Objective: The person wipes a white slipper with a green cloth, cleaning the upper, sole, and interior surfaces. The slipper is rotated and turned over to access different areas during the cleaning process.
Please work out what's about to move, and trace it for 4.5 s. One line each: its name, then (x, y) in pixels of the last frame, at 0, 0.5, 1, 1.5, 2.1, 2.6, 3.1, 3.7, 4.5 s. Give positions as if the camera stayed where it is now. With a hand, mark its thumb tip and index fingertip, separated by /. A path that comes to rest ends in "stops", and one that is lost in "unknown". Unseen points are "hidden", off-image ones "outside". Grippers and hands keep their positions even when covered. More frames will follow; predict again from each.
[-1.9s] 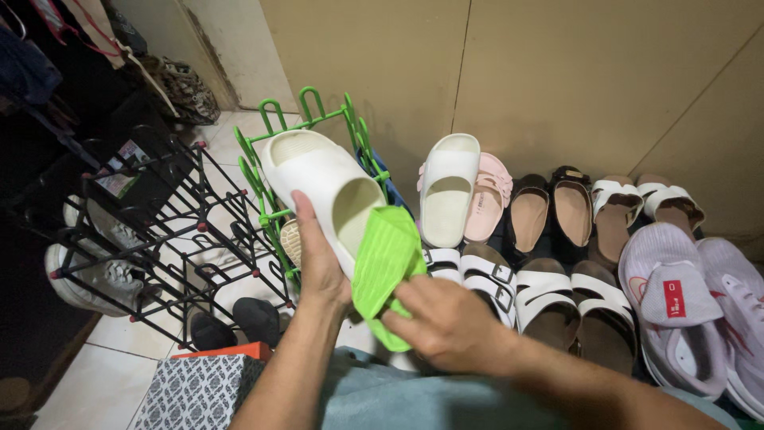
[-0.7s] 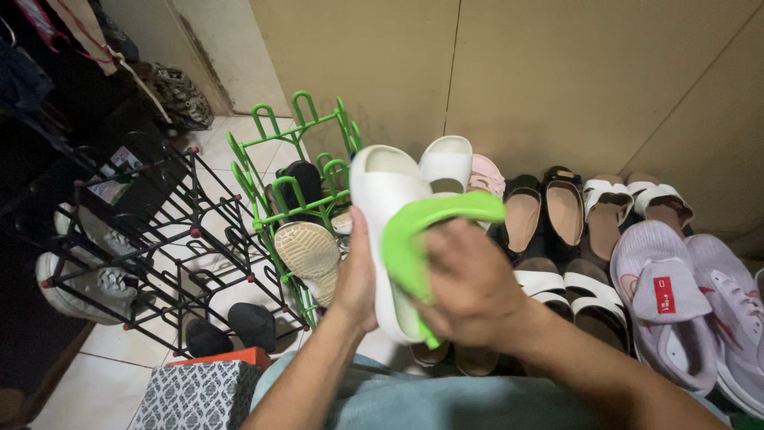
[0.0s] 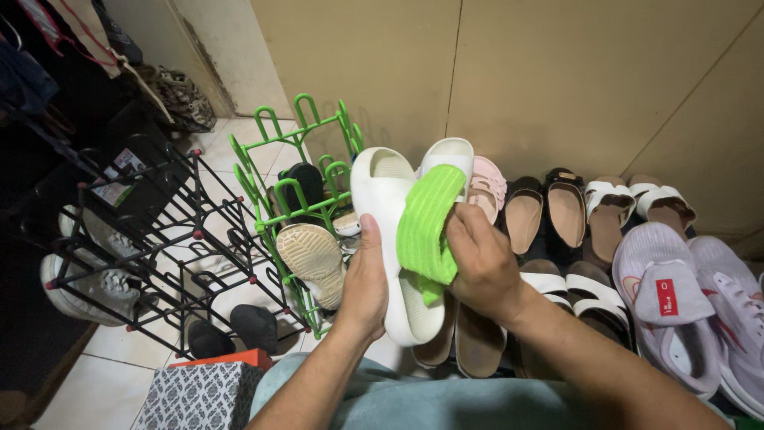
white slide slipper: (390, 234) (384, 232) (368, 231) (368, 233) (397, 233) (429, 236) (406, 225) (404, 213) (427, 261)
green cloth: (427, 229) (422, 229) (432, 237) (516, 257) (450, 224) (467, 208) (448, 241) (435, 238) (453, 188)
left hand: (362, 221)/(411, 224) (360, 220)/(404, 222) (334, 212)/(385, 210) (326, 203)/(382, 200) (379, 224)/(425, 231) (432, 251)/(410, 212) (392, 239)/(394, 216) (387, 238)/(392, 217) (461, 286)/(435, 236)
right hand: (430, 244)/(440, 209) (409, 268)/(423, 213) (444, 248)/(437, 224) (514, 194)/(557, 237) (425, 252)/(426, 226) (466, 196)/(465, 187) (422, 277)/(426, 265) (415, 282)/(414, 259) (433, 215)/(436, 188)

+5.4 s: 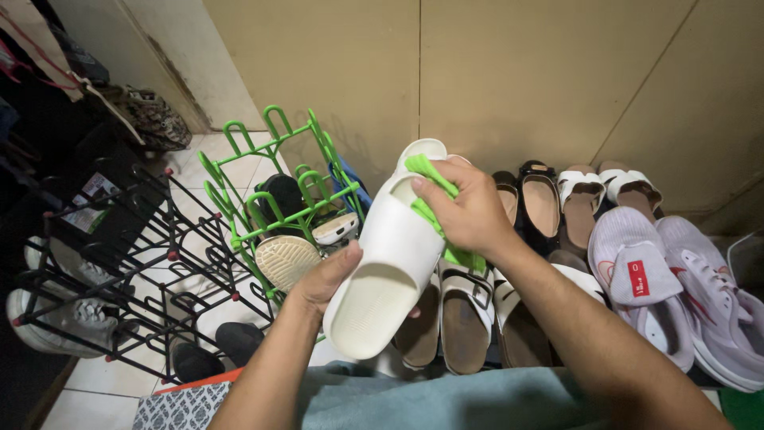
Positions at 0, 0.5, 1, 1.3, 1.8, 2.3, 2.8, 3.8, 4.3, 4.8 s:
white slide slipper: (389, 263) (399, 258) (412, 259) (405, 250) (381, 240) (363, 232) (373, 236) (366, 234) (391, 240) (363, 231)
green cloth: (434, 201) (425, 187) (453, 206) (456, 199) (419, 218) (393, 271) (409, 231) (445, 255) (473, 192) (398, 247)
left hand: (354, 250)/(403, 249) (372, 255)/(383, 228) (382, 253)/(393, 231) (373, 239)/(387, 248) (356, 231)/(380, 240) (340, 224)/(368, 241) (349, 226)/(375, 242) (341, 227)/(366, 239) (361, 234)/(383, 242) (344, 233)/(365, 234)
right hand: (416, 183)/(410, 171) (419, 202)/(414, 181) (448, 183)/(434, 181) (452, 169)/(439, 174) (415, 221)/(415, 196) (388, 292)/(384, 264) (406, 234)/(403, 219) (461, 215)/(429, 212) (493, 152)/(466, 154) (399, 250)/(399, 248)

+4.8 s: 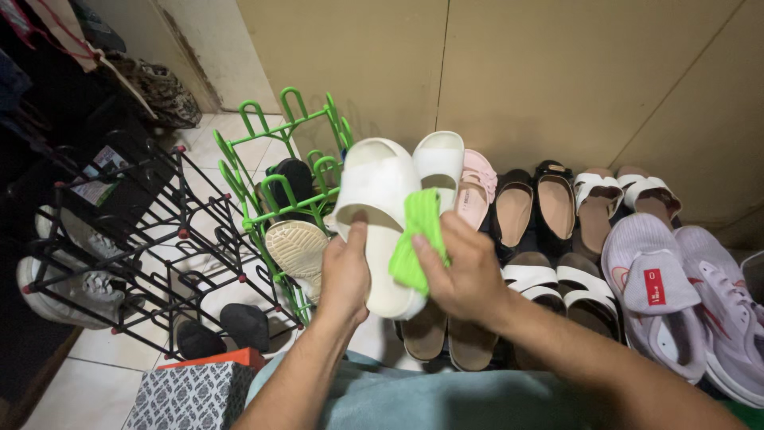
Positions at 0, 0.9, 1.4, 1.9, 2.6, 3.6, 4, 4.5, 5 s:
white slide slipper: (378, 221) (374, 218) (365, 213) (346, 209) (341, 206) (364, 206) (370, 216) (364, 215) (361, 212)
green cloth: (418, 239) (415, 262) (406, 277) (421, 271) (389, 321) (415, 251) (453, 240) (478, 213) (417, 239)
left hand: (359, 221)/(380, 224) (358, 218)/(370, 222) (345, 217)/(360, 216) (323, 207)/(341, 207) (320, 206)/(348, 214) (348, 208)/(365, 211) (347, 218)/(363, 223) (342, 218)/(363, 214) (325, 217)/(377, 200)
right hand: (419, 241)/(418, 240) (420, 258)/(422, 257) (407, 293)/(412, 283) (428, 273)/(433, 264) (400, 350)/(386, 312) (414, 251)/(409, 233) (456, 197)/(435, 194) (509, 164)/(483, 168) (419, 227)/(408, 225)

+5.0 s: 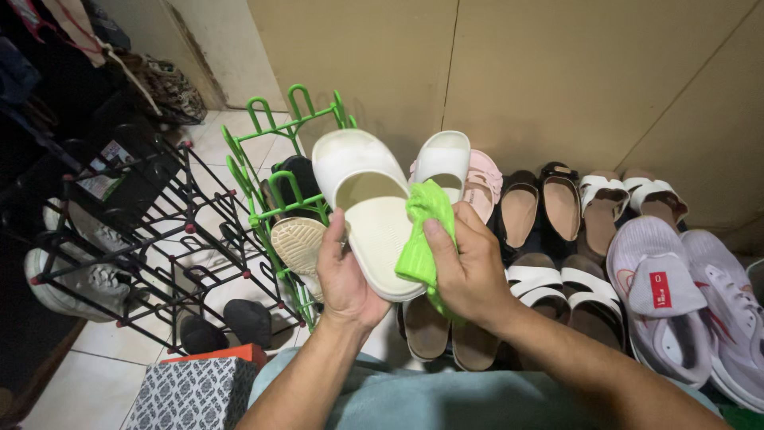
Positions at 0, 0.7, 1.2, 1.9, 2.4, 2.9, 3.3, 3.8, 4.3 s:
white slide slipper: (370, 209) (356, 213) (343, 202) (396, 204) (398, 204) (378, 200) (393, 212) (373, 202) (392, 190)
green cloth: (426, 236) (387, 291) (439, 243) (433, 277) (431, 279) (428, 219) (429, 210) (429, 225) (435, 202)
left hand: (334, 213)/(386, 197) (323, 215)/(381, 209) (303, 203)/(364, 182) (367, 223)/(415, 211) (372, 229)/(410, 220) (349, 213)/(394, 202) (370, 221)/(413, 211) (342, 213)/(386, 196) (383, 222)/(405, 209)
right hand: (428, 224)/(417, 222) (393, 335)/(375, 307) (442, 267)/(439, 242) (417, 234)/(402, 239) (417, 234)/(403, 237) (444, 262)/(436, 236) (431, 235)/(437, 219) (421, 229)/(428, 215) (428, 259)/(426, 227)

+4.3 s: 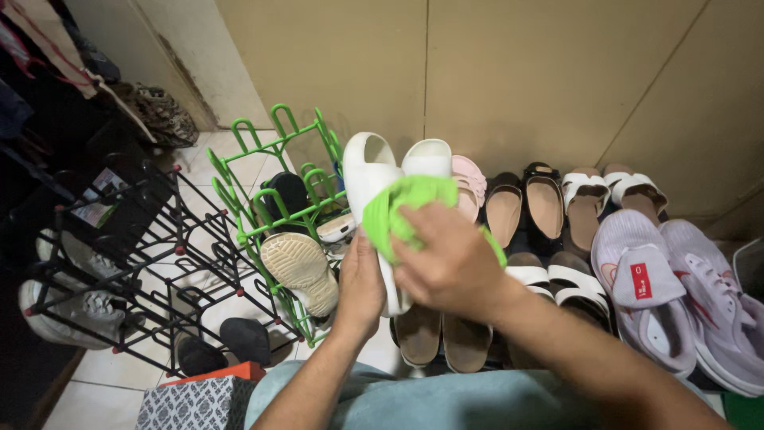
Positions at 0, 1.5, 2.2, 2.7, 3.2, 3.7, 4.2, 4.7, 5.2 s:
white slide slipper: (370, 201) (412, 246) (441, 252) (413, 238) (358, 215) (374, 218) (403, 233) (427, 252) (431, 258)
green cloth: (406, 210) (419, 195) (481, 176) (463, 189) (419, 236) (428, 230) (462, 181) (473, 163) (456, 178)
left hand: (362, 232)/(384, 219) (422, 253)/(400, 219) (408, 264)/(440, 262) (361, 241)/(430, 239) (314, 222)/(369, 212) (325, 221)/(392, 210) (356, 225)/(426, 236) (397, 249)/(431, 268) (404, 254)/(432, 266)
right hand: (404, 266)/(398, 235) (423, 221)/(412, 193) (490, 151)/(462, 143) (472, 150)/(449, 153) (426, 222)/(420, 213) (431, 205)/(440, 210) (466, 188)/(449, 171) (474, 181)/(454, 158) (470, 191)/(445, 168)

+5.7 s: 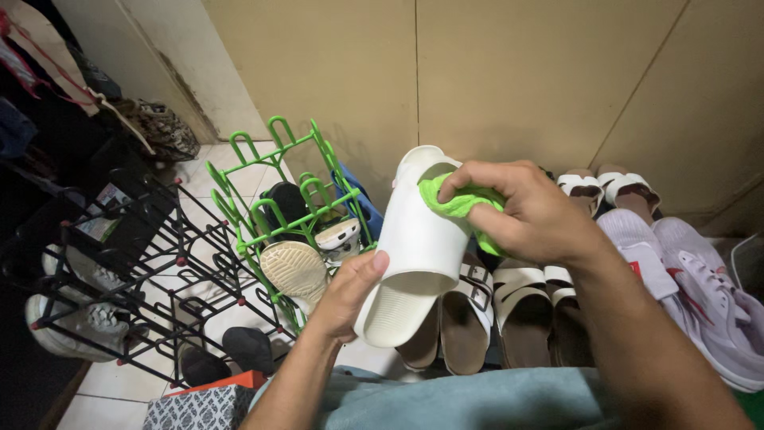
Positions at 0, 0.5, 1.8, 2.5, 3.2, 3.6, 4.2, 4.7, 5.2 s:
white slide slipper: (418, 253) (406, 245) (330, 214) (337, 217) (341, 220) (350, 210) (363, 215) (359, 219) (331, 219)
green cloth: (461, 202) (479, 186) (415, 226) (502, 242) (478, 242) (386, 256) (398, 267) (386, 269) (376, 258)
left hand: (381, 257)/(411, 266) (352, 244)/(418, 248) (293, 221)/(357, 207) (302, 219)/(366, 210) (303, 221)/(368, 211) (335, 246)/(390, 228) (354, 250)/(369, 217) (332, 254)/(377, 229) (300, 243)/(342, 220)
right hand: (473, 211)/(449, 199) (508, 187)/(481, 183) (440, 215)/(431, 194) (500, 151)/(495, 170) (487, 161)/(463, 175) (383, 258)/(366, 253) (376, 253)/(362, 218) (365, 257)/(361, 218) (364, 302)/(377, 281)

